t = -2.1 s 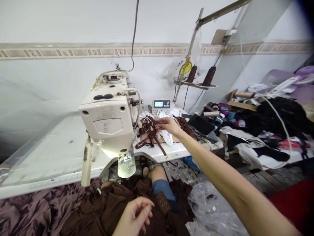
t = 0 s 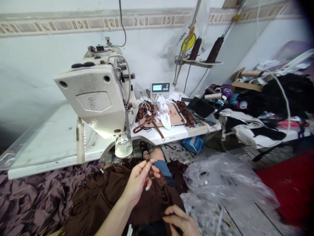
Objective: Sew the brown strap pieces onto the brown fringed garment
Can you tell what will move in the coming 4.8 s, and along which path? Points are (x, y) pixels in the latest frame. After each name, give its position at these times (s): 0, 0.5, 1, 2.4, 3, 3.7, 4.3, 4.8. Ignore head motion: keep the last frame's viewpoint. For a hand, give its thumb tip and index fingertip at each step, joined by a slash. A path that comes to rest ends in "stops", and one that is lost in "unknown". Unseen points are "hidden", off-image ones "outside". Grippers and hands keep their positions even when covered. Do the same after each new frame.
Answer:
bunch of brown straps: (149, 165) (168, 158) (170, 153) (181, 140) (169, 136) (174, 127) (175, 137) (177, 133)
left hand: (152, 163)/(155, 161) (170, 149)/(170, 158) (148, 120)/(149, 119) (155, 116)/(156, 117) (169, 135)/(165, 140) (157, 140)/(157, 140) (151, 122)/(151, 124) (163, 133)/(159, 134)
right hand: (168, 228)/(159, 223) (166, 163)/(163, 164) (166, 156)/(164, 161) (179, 136)/(174, 142) (162, 121)/(160, 125) (169, 117)/(166, 121) (168, 132)/(169, 136) (169, 128)/(166, 132)

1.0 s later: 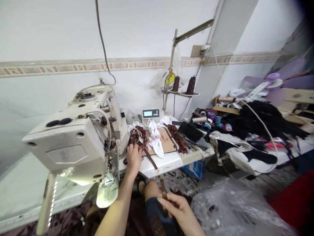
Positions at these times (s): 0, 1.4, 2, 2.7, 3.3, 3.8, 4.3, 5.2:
bunch of brown straps: (164, 193) (174, 175) (161, 171) (166, 159) (168, 171) (169, 167) (172, 178) (239, 170)
left hand: (139, 149)/(140, 149) (147, 145)/(147, 146) (160, 170)/(157, 176) (148, 176)/(149, 175) (143, 152)/(143, 154) (153, 170)/(149, 169) (149, 167)/(147, 164) (174, 208)/(171, 205)
right hand: (159, 198)/(158, 204) (171, 171)/(168, 177) (153, 152)/(152, 156) (158, 149)/(157, 152) (160, 165)/(162, 169) (159, 162)/(157, 165) (165, 176)/(165, 185) (231, 167)/(231, 171)

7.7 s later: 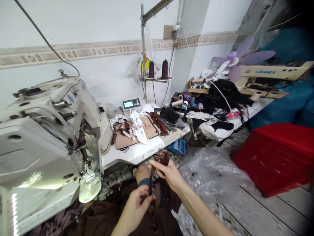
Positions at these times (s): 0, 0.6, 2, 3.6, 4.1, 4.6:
bunch of brown straps: (161, 165) (163, 176) (159, 186) hidden (167, 176) (177, 159)
left hand: (156, 196)/(156, 195) (117, 143)/(116, 140) (148, 188)/(149, 172) (118, 126)/(118, 126) (119, 122)/(120, 125) (158, 168)/(161, 169)
right hand: (152, 161)/(154, 166) (154, 172)/(157, 185) (148, 193)/(152, 200) unknown

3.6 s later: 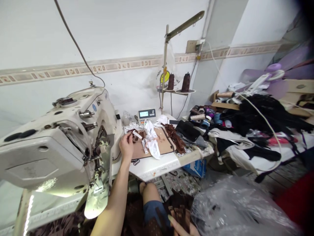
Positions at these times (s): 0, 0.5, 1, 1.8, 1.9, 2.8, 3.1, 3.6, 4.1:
bunch of brown straps: hidden (181, 206) (198, 190) (182, 207) (180, 209) (180, 210) (182, 208) (180, 215) hidden
left hand: (132, 135)/(131, 135) (133, 132)/(133, 134) (171, 194)/(174, 197) (163, 227)/(173, 224) (166, 230)/(176, 225) (157, 199)/(161, 201) (152, 179)/(155, 181) (135, 140)/(133, 138) (135, 148)/(133, 149)

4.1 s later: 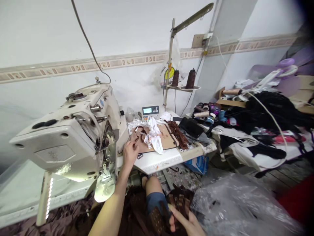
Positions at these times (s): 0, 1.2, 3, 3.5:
bunch of brown straps: hidden (188, 200) (174, 211) (183, 183)
left hand: (139, 143)/(137, 144) (152, 168)/(152, 165) (140, 142)/(141, 142) (156, 177)/(152, 175)

